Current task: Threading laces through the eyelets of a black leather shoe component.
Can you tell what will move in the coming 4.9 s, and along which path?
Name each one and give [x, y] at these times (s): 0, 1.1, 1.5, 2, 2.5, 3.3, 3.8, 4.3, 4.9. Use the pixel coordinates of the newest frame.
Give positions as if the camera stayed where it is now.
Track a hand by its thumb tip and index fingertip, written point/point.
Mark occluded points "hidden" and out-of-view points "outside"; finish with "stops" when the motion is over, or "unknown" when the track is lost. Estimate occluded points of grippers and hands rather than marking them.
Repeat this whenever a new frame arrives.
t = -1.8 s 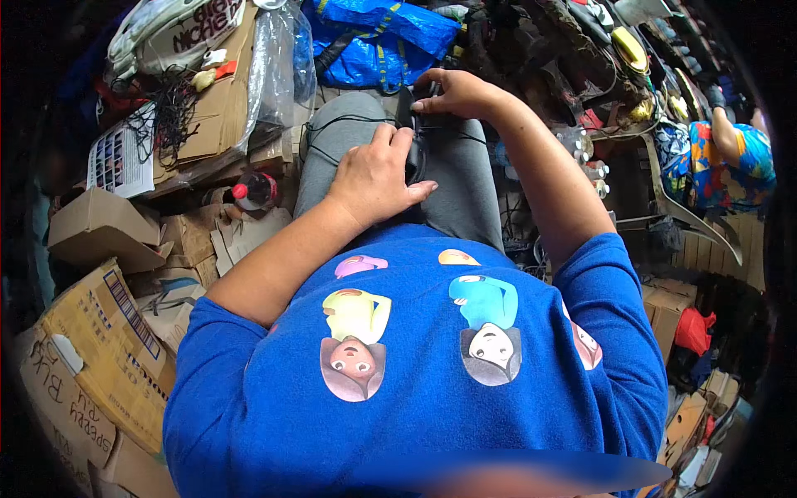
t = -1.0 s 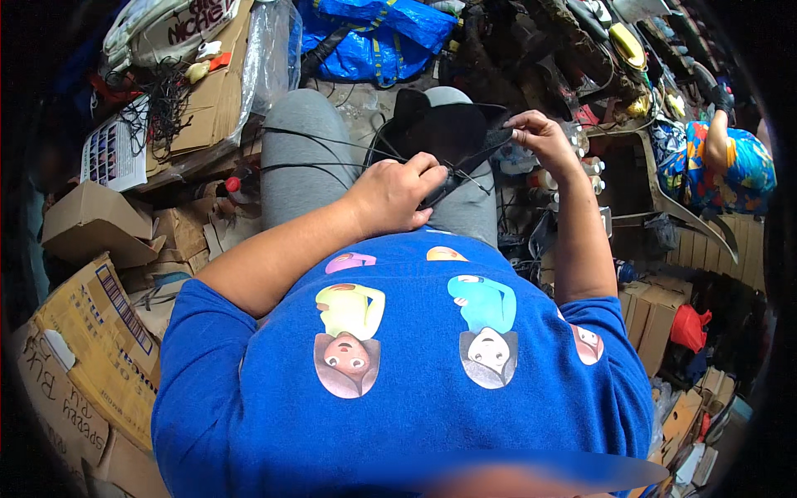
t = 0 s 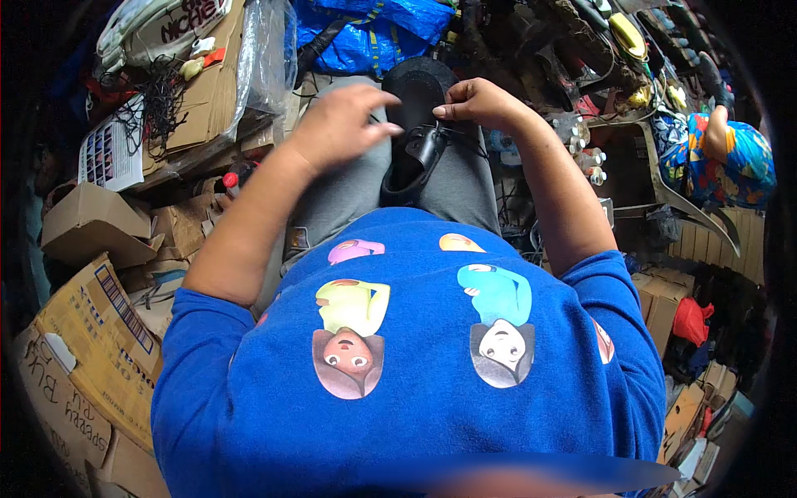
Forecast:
thin black lace: [441, 129] [418, 132] [386, 102] [413, 124] [392, 109] [423, 123] stops
left hand: [391, 133]/[395, 99] [386, 133]/[391, 122] [229, 54]/[237, 42] [150, 0]/outside [289, 60]/[288, 58] [392, 126]/[408, 119] [391, 127]/[408, 121] [394, 130]/[410, 123] [397, 132]/[409, 120]
right hand: [435, 117]/[450, 118] [434, 124]/[452, 121] [450, 135]/[454, 119] [460, 146]/[447, 133] [460, 149]/[443, 132] [467, 140]/[443, 131] [472, 140]/[444, 128] [459, 139]/[441, 129] [454, 144]/[441, 126]

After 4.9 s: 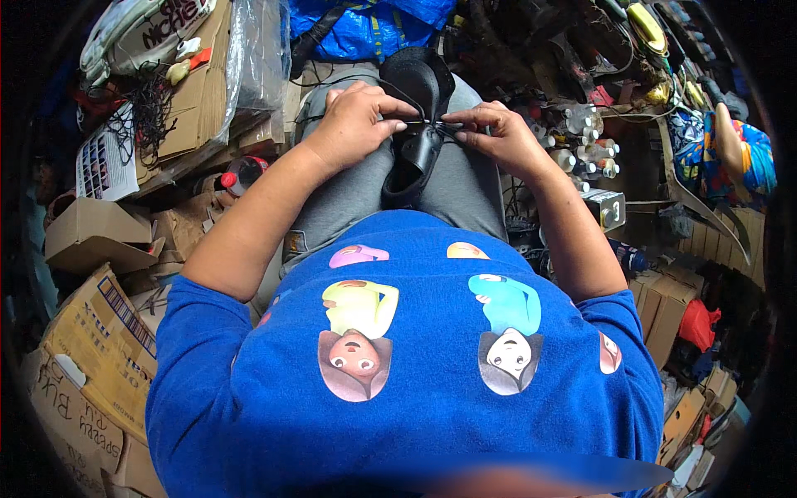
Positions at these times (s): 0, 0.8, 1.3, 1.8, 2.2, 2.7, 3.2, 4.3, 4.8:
black leather shoe upper: [418, 127] [415, 124] [417, 126] [416, 125] [412, 128] [391, 119] [437, 132] [397, 125] [416, 124]
thin black lace: [428, 122] [433, 121] [439, 124] [431, 121] [433, 122] [414, 123] [439, 126] [408, 120] [433, 120]
left hand: [398, 128]/[411, 115] [398, 119]/[397, 110] [408, 120]/[411, 116] [393, 123]/[402, 115] [391, 125]/[403, 118] [309, 126]/[325, 121] [299, 29]/[330, 51] [337, 111]/[324, 117] [333, 78]/[328, 32]
right hand: [460, 140]/[446, 121] [462, 125]/[469, 126] [492, 121]/[497, 125] [455, 126]/[456, 118] [466, 124]/[465, 117] [525, 137]/[520, 129] [608, 49]/[596, 44] [473, 141]/[480, 155] [533, 127]/[525, 114]

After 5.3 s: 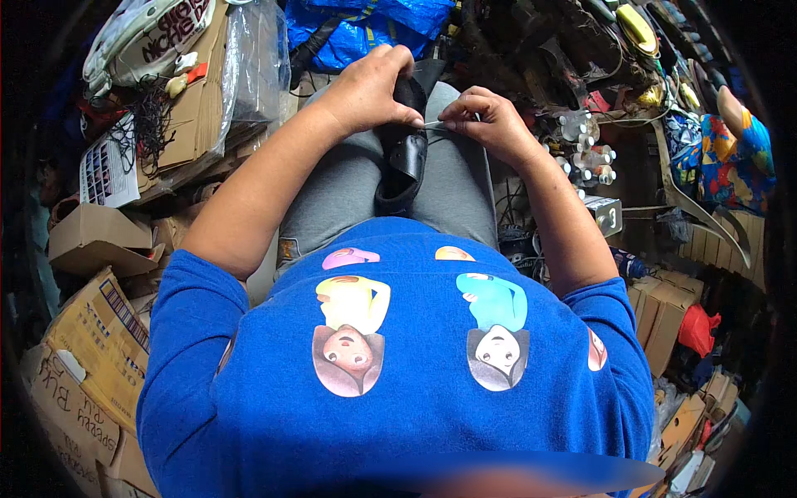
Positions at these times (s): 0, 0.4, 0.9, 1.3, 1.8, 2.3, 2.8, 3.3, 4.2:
left hand: [414, 116]/[404, 71] [418, 127]/[413, 115] [420, 124]/[415, 117] [415, 125]/[424, 119] [409, 134]/[431, 128] [391, 104]/[397, 63] [328, 142]/[332, 130] [305, 55]/[332, 70] [419, 185]/[404, 127]
right hand: [450, 128]/[444, 118] [450, 127]/[441, 118] [458, 127]/[448, 121] [449, 143]/[435, 131] [453, 149]/[444, 145] [452, 123]/[442, 113] [534, 87]/[510, 85] [520, 94]/[516, 119] [417, 71]/[422, 71]

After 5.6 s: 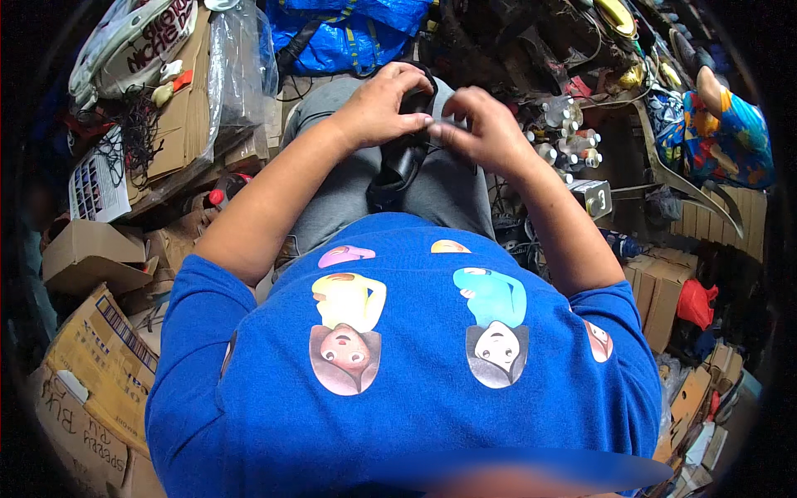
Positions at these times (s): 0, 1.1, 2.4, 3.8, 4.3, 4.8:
black leather shoe upper: [408, 139] [412, 140] [408, 134] [413, 135] [413, 134] [415, 122]
thin black lace: [432, 132] [437, 143] [430, 137] [431, 136] [430, 137] [399, 132]
left hand: [423, 116]/[426, 91] [416, 122]/[429, 105] [418, 124]/[441, 107] [416, 129]/[448, 109] [412, 109]/[426, 63] [416, 184]/[401, 167]
right hand: [434, 131]/[452, 119] [457, 149]/[450, 139] [459, 149]/[439, 135] [456, 142]/[442, 131] [447, 142]/[444, 125] [435, 122]/[458, 115]

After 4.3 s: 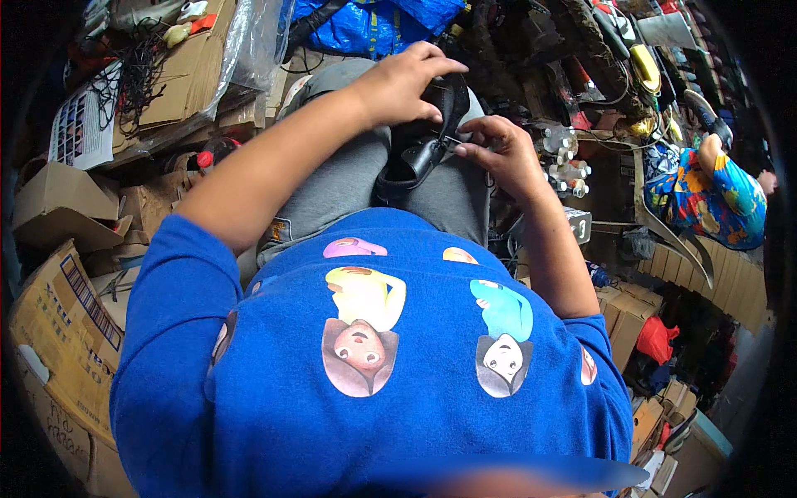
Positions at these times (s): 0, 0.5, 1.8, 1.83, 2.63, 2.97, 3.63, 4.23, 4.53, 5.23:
black leather shoe upper: [431, 134] [436, 123] [415, 135] [415, 135] [449, 140] [442, 132] [426, 131] stops
thin black lace: [451, 142] [424, 130] [424, 130] [424, 130] [424, 130] [424, 130] [411, 120] [401, 116] [407, 120] [439, 134]
left hand: [435, 110]/[462, 68] [425, 185]/[413, 165] [381, 155]/[391, 146] [392, 161]/[395, 146] [403, 204]/[436, 166] [405, 192]/[427, 150] [264, 29]/[255, 30] [147, 33]/[164, 3] [342, 96]/[374, 80] [405, 128]/[420, 123]
right hand: [460, 149]/[461, 132] [453, 127]/[476, 125] [449, 108]/[444, 83] [445, 101]/[442, 74] [493, 134]/[490, 133] [460, 126]/[472, 126] [462, 157]/[455, 143] [465, 166]/[452, 145] [463, 166]/[449, 145] [476, 152]/[451, 136]

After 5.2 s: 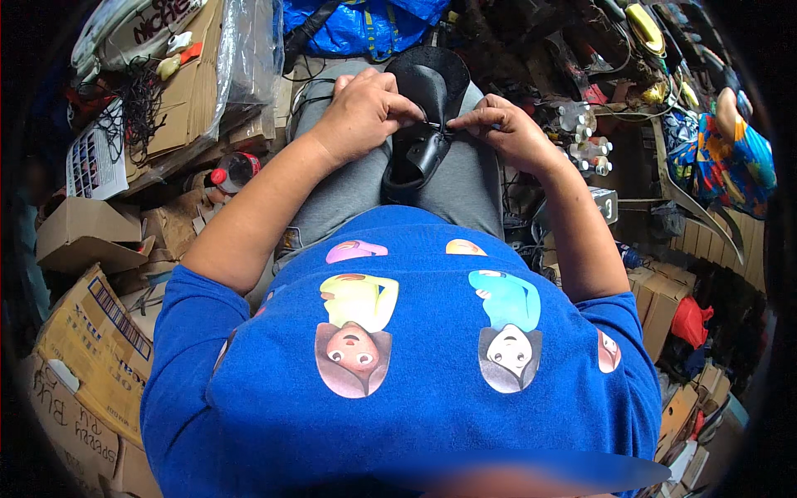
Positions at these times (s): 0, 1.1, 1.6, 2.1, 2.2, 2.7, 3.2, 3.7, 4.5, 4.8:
black leather shoe upper: [423, 126] [423, 129] [422, 127] [423, 126] [421, 126] [425, 134] [419, 125] [422, 124] [390, 113] [407, 122]
thin black lace: [436, 124] [436, 128] [435, 128] [434, 126] [433, 126] [439, 129] [441, 125] [447, 127] [416, 120] [428, 114]
left hand: [404, 123]/[418, 115] [399, 126]/[416, 123] [395, 126]/[411, 124] [393, 123]/[411, 122] [400, 128]/[413, 122] [423, 132]/[420, 118] [411, 126]/[411, 118] [412, 121]/[417, 118] [349, 124]/[366, 121] [350, 126]/[362, 115]
right hand: [481, 138]/[453, 125] [472, 143]/[450, 127] [471, 145]/[452, 128] [468, 144]/[451, 126] [465, 144]/[449, 124] [448, 133]/[446, 121] [465, 137]/[470, 132] [510, 138]/[507, 134] [491, 131]/[489, 127] [588, 105]/[581, 105]

